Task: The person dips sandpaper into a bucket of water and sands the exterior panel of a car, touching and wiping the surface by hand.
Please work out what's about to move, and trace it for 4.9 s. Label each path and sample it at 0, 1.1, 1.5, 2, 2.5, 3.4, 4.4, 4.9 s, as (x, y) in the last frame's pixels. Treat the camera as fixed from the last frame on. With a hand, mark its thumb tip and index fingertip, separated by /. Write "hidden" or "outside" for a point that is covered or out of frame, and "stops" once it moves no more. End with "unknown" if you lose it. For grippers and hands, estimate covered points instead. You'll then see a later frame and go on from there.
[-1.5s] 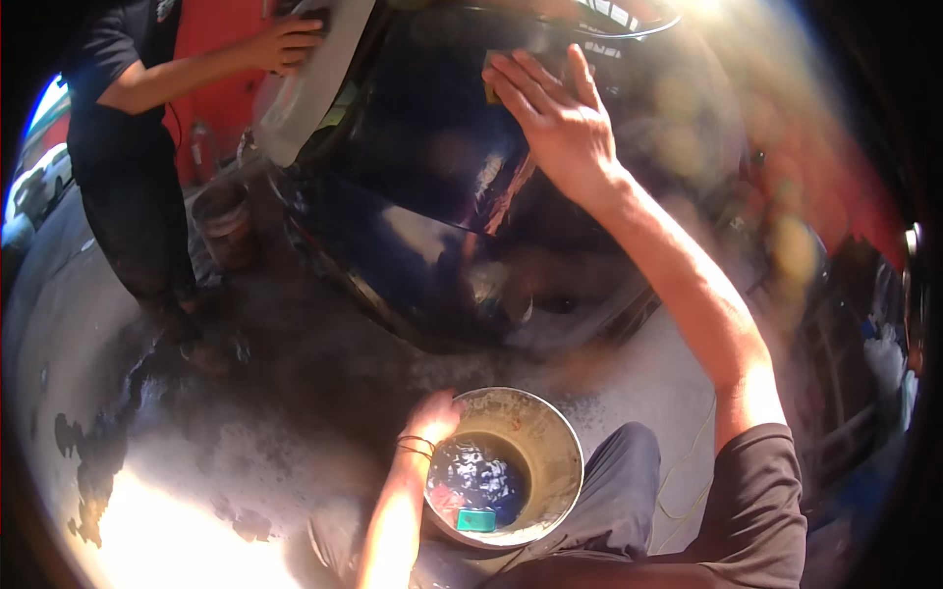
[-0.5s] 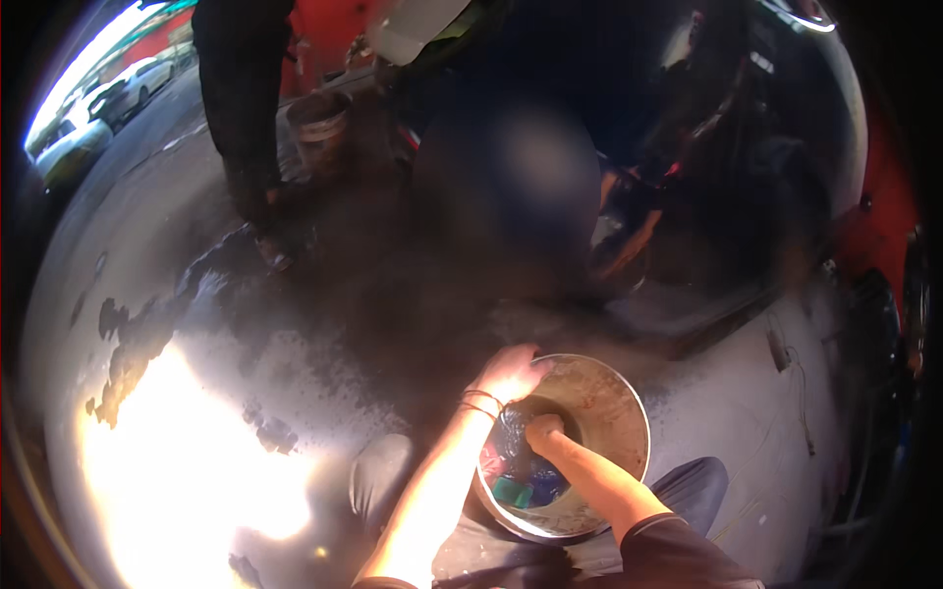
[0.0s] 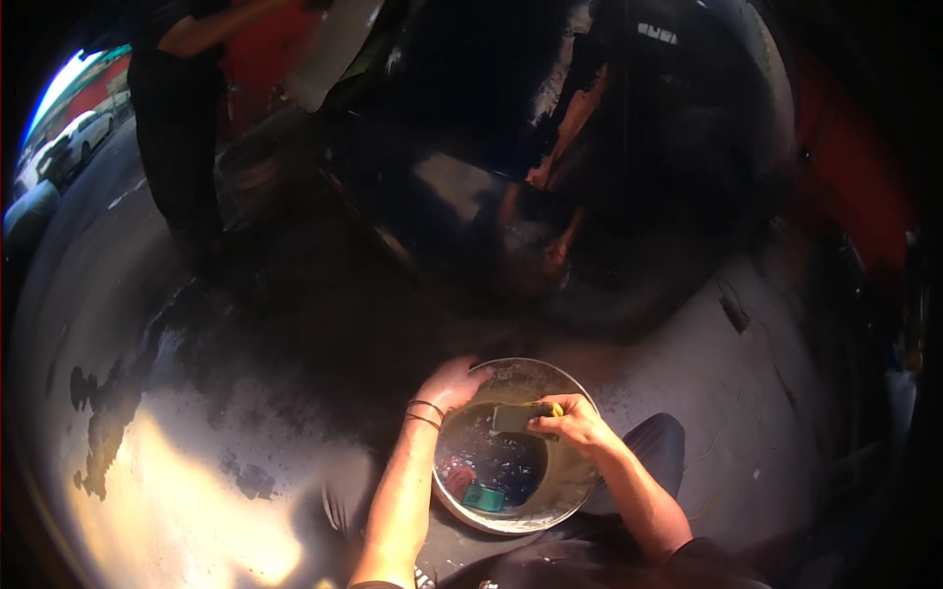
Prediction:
folded grey and yellow sandpaper: (522, 417) hidden hidden outside outside (431, 15) hidden hidden
left hand: (490, 371)/(481, 368) (486, 371)/(479, 369) (487, 373)/(479, 369) (488, 372)/(481, 369) (490, 371)/(483, 369) (495, 370)/(487, 373) (486, 372)/(480, 374) (507, 362)/(501, 364)
right hand: (534, 421)/(525, 406) (562, 63)/(560, 9) (594, 39)/outside (596, 29)/outside (519, 4)/outside (451, 18)/(425, 4) (381, 142)/(364, 110) (413, 114)/(397, 90)

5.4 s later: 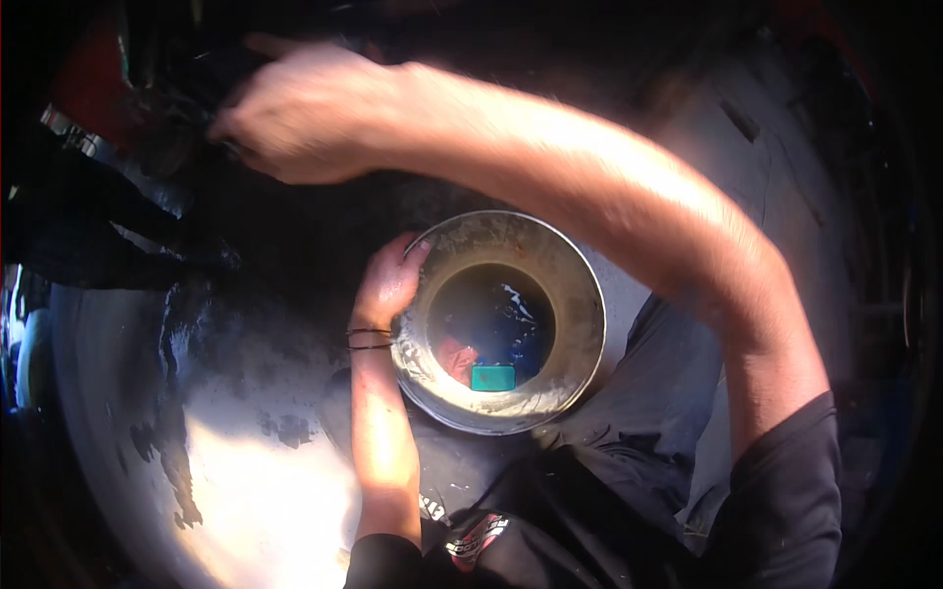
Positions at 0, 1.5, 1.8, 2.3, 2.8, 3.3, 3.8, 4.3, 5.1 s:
folded grey and yellow sandpaper: hidden (555, 299) (562, 317) (571, 342) (673, 394) (629, 368) hidden hidden hidden
left hand: (426, 244)/(422, 238) (507, 244)/(494, 261) (565, 245)/(542, 262) (572, 249)/(544, 256) (700, 371)/(672, 310) (639, 354)/(636, 329) unknown
right hand: (250, 159)/(238, 142) (558, 287)/(539, 279) (564, 286)/(555, 285) (580, 329)/(565, 314) (678, 374)/(670, 350) (678, 295)/(675, 268) (641, 297)/(638, 272) (646, 294)/(645, 276) (649, 291)/(647, 276)

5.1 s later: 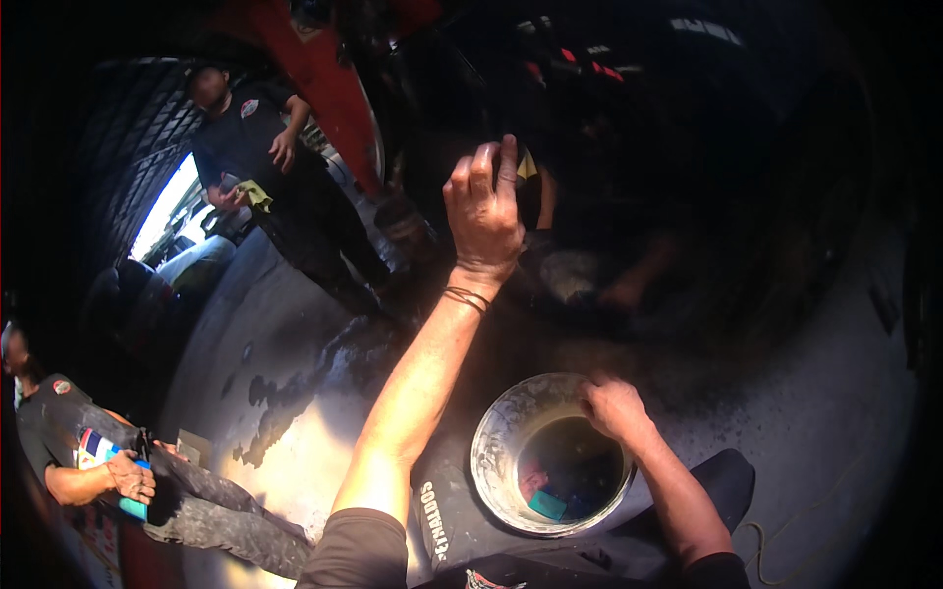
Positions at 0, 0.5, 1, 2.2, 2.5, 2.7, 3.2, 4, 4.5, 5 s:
folded grey and yellow sandpaper: (523, 168) (503, 154) (488, 181) (484, 224) (519, 293) (542, 341) (573, 411) (574, 419) hidden hidden
left hand: (500, 187)/(508, 138) (477, 175)/(492, 126) (468, 201)/(482, 164) (480, 253)/(475, 227) (555, 442)/(556, 440) (597, 442)/(597, 432) (573, 420)/(580, 417) (560, 416)/(559, 409) (538, 384)/(532, 372) (522, 397)/(513, 396)
right hand: (586, 402)/(587, 392) (586, 404)/(589, 394) (585, 405)/(588, 397) (588, 403)/(592, 395) (590, 402)/(591, 393) (592, 405)/(591, 393) (569, 414)/(572, 385) (582, 431)/(578, 417) (592, 419)/(584, 410) (554, 480)/(539, 472)

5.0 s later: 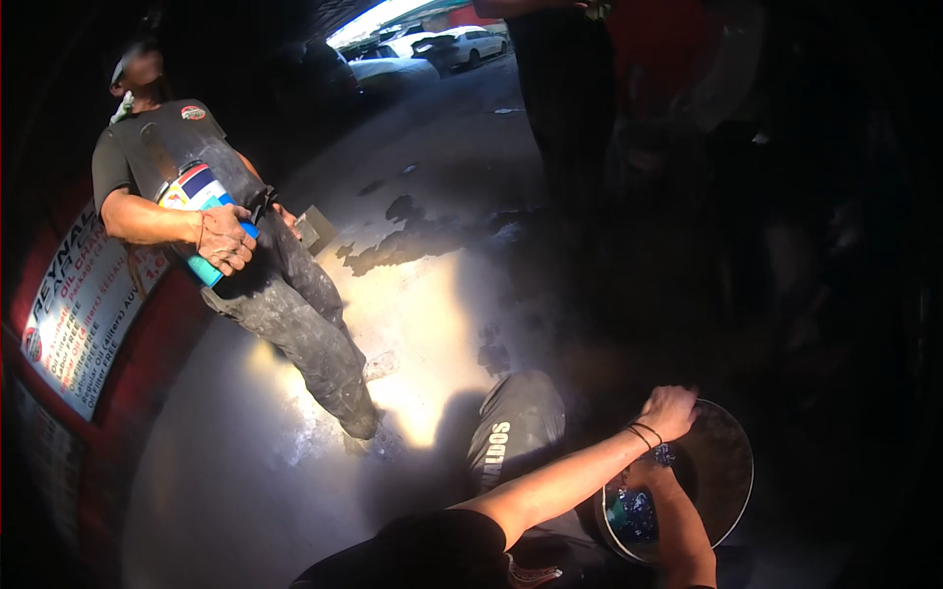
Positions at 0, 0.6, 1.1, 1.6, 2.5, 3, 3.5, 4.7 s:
folded grey and yellow sandpaper: hidden (735, 431) (878, 281) hidden hidden hidden (693, 449) hidden
left hand: (708, 413)/(701, 404) (730, 422)/(721, 419) (721, 435)/(717, 428) (720, 426)/(722, 427) (715, 413)/(718, 406) (722, 418)/(724, 412) (729, 420)/(721, 411) (731, 382)/(709, 398)
right hand: (636, 485)/(633, 467) (740, 450)/(729, 424) (879, 349)/(872, 283) (819, 206)/(809, 168) (866, 195)/(841, 142) (685, 481)/(688, 473) (687, 448)/(688, 445) (674, 475)/(672, 469)

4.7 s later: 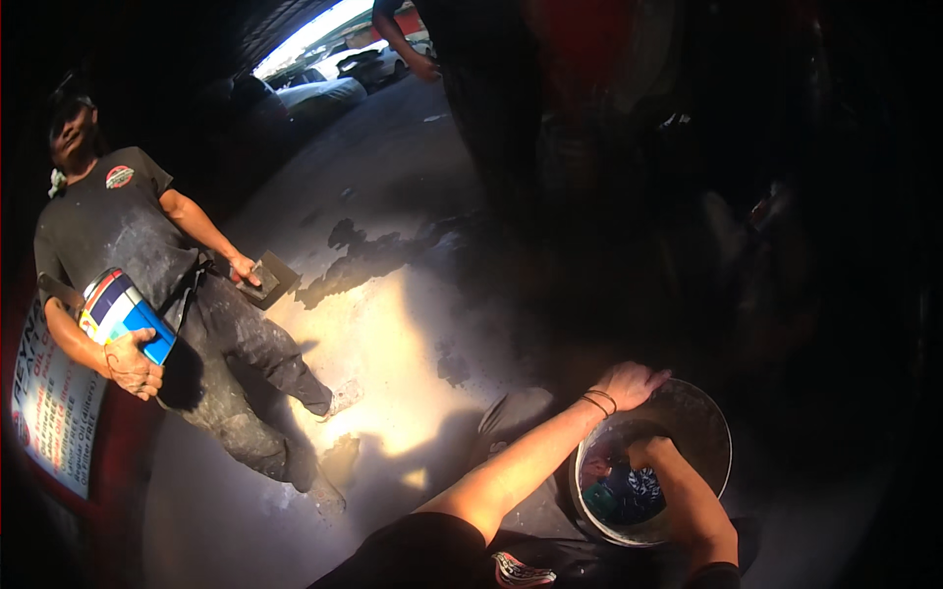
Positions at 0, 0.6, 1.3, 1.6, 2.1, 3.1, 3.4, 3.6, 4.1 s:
folded grey and yellow sandpaper: hidden (706, 365) (713, 398) (713, 393) (699, 408) (796, 128) (803, 119) (807, 113) (817, 98)
left hand: (661, 369)/(642, 386) (683, 328)/(677, 335) (702, 379)/(690, 375) (703, 377)/(691, 370) (709, 391)/(722, 384) (824, 153)/(786, 87) (827, 166)/(798, 99) (827, 117)/(795, 52) (841, 103)/(798, 37)
right hand: (630, 459)/(628, 452) (715, 379)/(700, 359) (733, 393)/(725, 403) (735, 392)/(730, 401) (719, 397)/(716, 400) (692, 408)/(709, 378) (690, 412)/(706, 384) (693, 412)/(711, 382) (696, 416)/(714, 387)

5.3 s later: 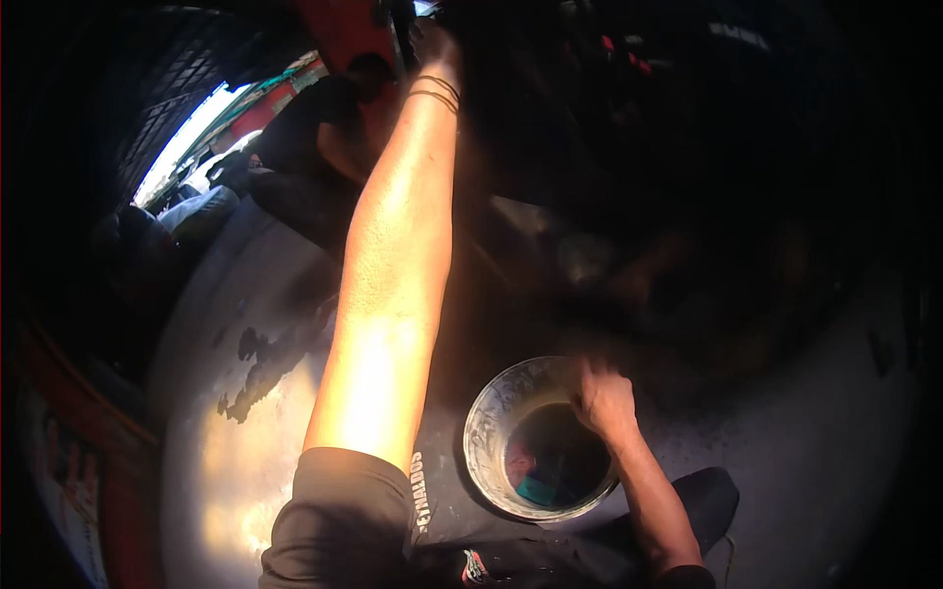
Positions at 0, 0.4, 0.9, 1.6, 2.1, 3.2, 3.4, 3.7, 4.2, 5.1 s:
left hand: (450, 19)/(423, 24) (456, 74)/(468, 77) (548, 331)/(559, 347) (558, 328)/(564, 353) (578, 332)/(582, 350) (529, 336)/(533, 335) (537, 336)/(536, 346) (543, 352)/(542, 362) (528, 347)/(521, 346) (574, 362)/(570, 358)
right hand: (580, 394)/(584, 358) (587, 391)/(593, 357) (758, 526)/(753, 531) outside outside (643, 492)/(634, 494) (658, 474)/(646, 478) (698, 527)/(683, 534) (714, 556)/(699, 558) (680, 535)/(669, 528)

